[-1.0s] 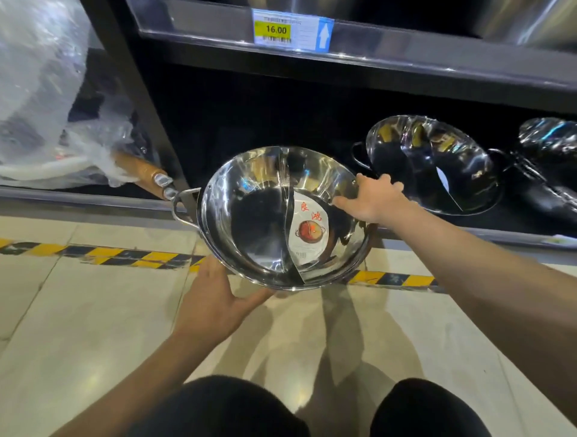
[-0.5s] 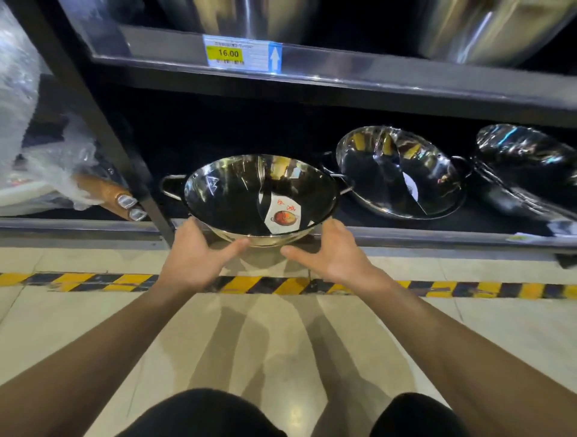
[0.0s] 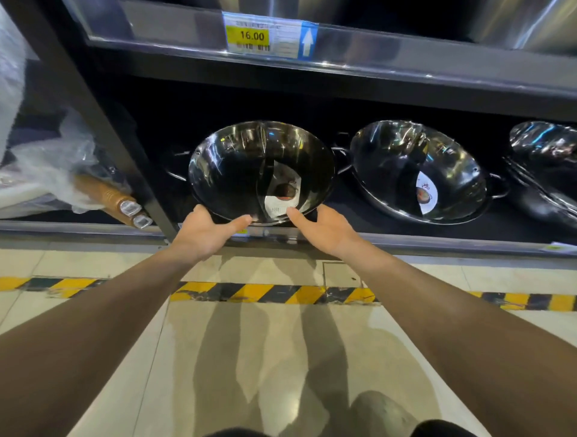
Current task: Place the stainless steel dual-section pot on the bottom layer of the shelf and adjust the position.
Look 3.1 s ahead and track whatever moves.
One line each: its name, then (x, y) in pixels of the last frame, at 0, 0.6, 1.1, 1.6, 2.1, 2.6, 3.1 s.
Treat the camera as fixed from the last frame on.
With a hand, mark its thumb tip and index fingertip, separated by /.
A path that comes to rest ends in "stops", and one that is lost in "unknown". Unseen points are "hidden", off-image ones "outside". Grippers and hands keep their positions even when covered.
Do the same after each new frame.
stainless steel dual-section pot: (261, 171) (258, 168) (258, 168) (258, 168) (258, 170) (254, 172) (250, 173)
left hand: (251, 215)/(224, 216) (254, 224)/(214, 219) (341, 245)/(321, 213) (355, 242)/(335, 198) (352, 222)/(334, 205) (302, 218)/(312, 195) (312, 210)/(312, 196)
right hand: (287, 207)/(304, 218) (327, 212)/(345, 207) (449, 251)/(462, 239) (441, 221)/(458, 221) (469, 226)/(480, 214) (463, 227)/(469, 217) (461, 227)/(470, 215)

